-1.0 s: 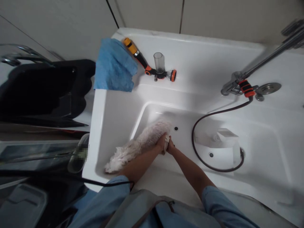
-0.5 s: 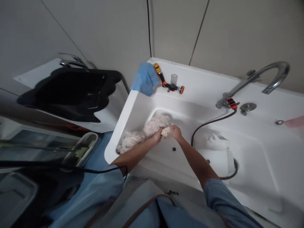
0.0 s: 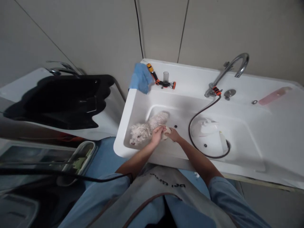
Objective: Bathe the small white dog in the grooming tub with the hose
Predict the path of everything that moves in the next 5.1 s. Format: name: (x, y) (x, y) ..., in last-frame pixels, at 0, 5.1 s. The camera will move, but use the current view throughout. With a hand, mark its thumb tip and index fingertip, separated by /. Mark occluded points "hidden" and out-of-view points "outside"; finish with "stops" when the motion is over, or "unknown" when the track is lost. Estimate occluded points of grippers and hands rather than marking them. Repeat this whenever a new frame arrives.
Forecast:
small beige cloth: (165, 133) (205, 148)
left hand: (163, 126)/(164, 128) (198, 143)/(198, 145)
right hand: (164, 133)/(163, 129) (207, 141)/(201, 138)

